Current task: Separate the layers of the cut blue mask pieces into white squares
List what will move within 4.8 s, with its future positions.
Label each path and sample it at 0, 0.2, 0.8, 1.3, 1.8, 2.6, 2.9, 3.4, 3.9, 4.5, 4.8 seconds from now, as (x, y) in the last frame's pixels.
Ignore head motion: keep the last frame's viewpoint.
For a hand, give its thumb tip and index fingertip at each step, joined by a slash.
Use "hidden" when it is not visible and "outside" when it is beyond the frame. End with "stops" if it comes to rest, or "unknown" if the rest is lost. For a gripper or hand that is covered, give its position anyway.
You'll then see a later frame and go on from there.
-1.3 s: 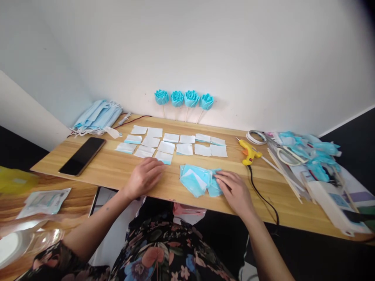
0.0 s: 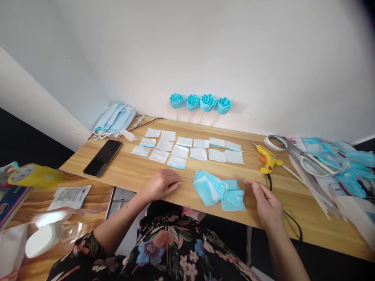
blue and white mask square: (206, 189) (206, 189) (206, 189) (205, 186) (220, 180) (221, 175) (225, 175) (250, 162) (216, 157) (215, 169) (217, 171)
left hand: (180, 182)/(182, 184) (181, 183)/(182, 185) (202, 178)/(207, 178) (203, 175)/(205, 178) (213, 177)/(220, 166) (210, 174)/(215, 157) (209, 173)/(216, 160) (211, 195)/(223, 191) (219, 162)/(220, 164) (215, 169)/(217, 159) (213, 166)/(215, 163)
right hand: (252, 184)/(244, 181) (250, 184)/(242, 181) (214, 203)/(207, 195) (216, 197)/(208, 196) (232, 175)/(229, 180) (235, 173)/(233, 175) (242, 172)/(240, 176) (263, 166)/(259, 167) (221, 171)/(215, 169) (224, 165)/(221, 163) (223, 166)/(225, 173)

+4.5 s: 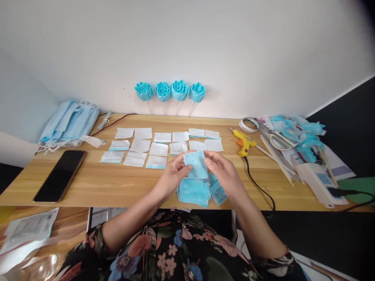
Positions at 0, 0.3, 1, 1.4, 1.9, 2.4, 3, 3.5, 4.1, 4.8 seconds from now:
blue and white mask square: (196, 165) (198, 167) (196, 176) (195, 178) (195, 180) (196, 182) (197, 179) (194, 177) (192, 180) (190, 177)
left hand: (195, 166)/(197, 154) (193, 163)/(195, 159) (196, 168)/(189, 176) (197, 169)/(193, 175) (198, 170)/(194, 175) (199, 171)/(193, 178) (197, 169)/(191, 176) (195, 167)/(190, 173) (196, 170)/(190, 176) (193, 168)/(188, 175)
right hand: (204, 160)/(201, 157) (203, 161)/(206, 167) (209, 162)/(204, 152) (203, 164)/(197, 154) (201, 167)/(199, 168) (201, 168)/(199, 171) (210, 165)/(208, 168) (222, 165)/(218, 167) (207, 168)/(201, 171) (206, 166)/(203, 169)

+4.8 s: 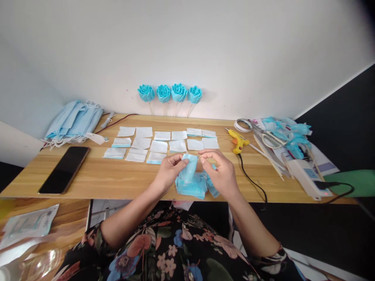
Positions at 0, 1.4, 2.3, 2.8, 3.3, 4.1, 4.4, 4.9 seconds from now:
blue and white mask square: (189, 168) (195, 171) (201, 156) (196, 147) (194, 154) (175, 156) (178, 157) (178, 157)
left hand: (191, 160)/(187, 167) (199, 171)/(201, 168) (192, 156)/(195, 145) (189, 150)/(188, 138) (167, 147)/(175, 145) (164, 151)/(171, 152) (181, 168)/(183, 166) (176, 161)/(179, 158)
right hand: (203, 158)/(200, 161) (214, 150)/(212, 152) (214, 149)/(209, 150) (211, 176)/(203, 164) (219, 160)/(205, 153) (192, 150)/(183, 152) (192, 150)/(184, 153) (206, 145)/(194, 152)

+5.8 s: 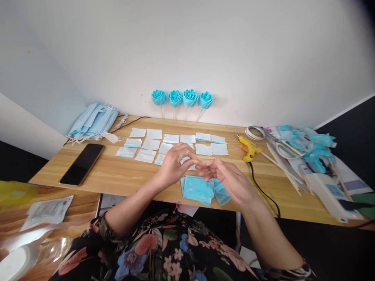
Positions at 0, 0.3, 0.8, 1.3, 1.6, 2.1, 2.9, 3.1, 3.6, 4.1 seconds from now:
left hand: (201, 158)/(196, 163) (190, 146)/(186, 154) (198, 152)/(197, 158) (198, 155)/(203, 164) (197, 155)/(209, 160) (192, 149)/(198, 153) (196, 155)/(194, 161) (159, 143)/(155, 147) (109, 132)/(113, 135) (110, 139)/(111, 143)
right hand: (216, 158)/(199, 164) (222, 153)/(206, 157) (196, 158)/(192, 152) (203, 154)/(198, 158) (213, 148)/(211, 159) (206, 152)/(206, 160) (204, 160)/(195, 152) (223, 165)/(218, 155) (237, 170)/(234, 165) (237, 170)/(234, 166)

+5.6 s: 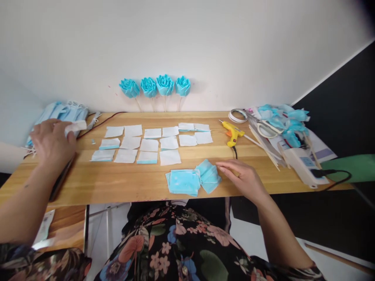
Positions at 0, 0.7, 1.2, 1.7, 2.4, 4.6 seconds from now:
pleated blue and white mask piece: (208, 176) (208, 176) (208, 176) (208, 176) (208, 176) (197, 137)
stack of blue mask pieces: (183, 182) (183, 182) (183, 182) (183, 182) (183, 182) (194, 182)
white fabric scrap: (76, 127) (91, 125) (99, 129) (86, 137) (83, 137) (83, 137)
left hand: (74, 131)/(74, 121) (83, 121)/(84, 123) (95, 131)/(98, 129) (80, 137)/(85, 135) (143, 141)/(152, 143) (192, 197)/(208, 187)
right hand: (221, 168)/(215, 166) (214, 168)/(212, 170) (214, 169)/(211, 170) (217, 166)/(214, 167) (212, 165)/(204, 163) (200, 130)/(186, 135)

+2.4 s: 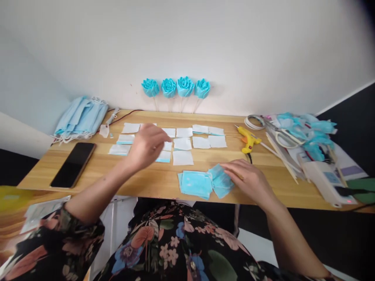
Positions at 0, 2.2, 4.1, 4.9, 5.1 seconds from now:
pleated blue and white mask piece: (221, 181) (214, 140) (218, 130) (198, 138) (198, 139)
stack of blue mask pieces: (195, 183) (210, 185) (244, 168) stops
left hand: (162, 140)/(169, 143) (207, 200)/(222, 191) (207, 151)/(207, 155) (191, 135)/(190, 132) (192, 133)/(190, 132)
right hand: (226, 170)/(218, 167) (218, 133)/(201, 137) (218, 128)/(212, 128) (213, 130)/(197, 137) (203, 137)/(200, 141)

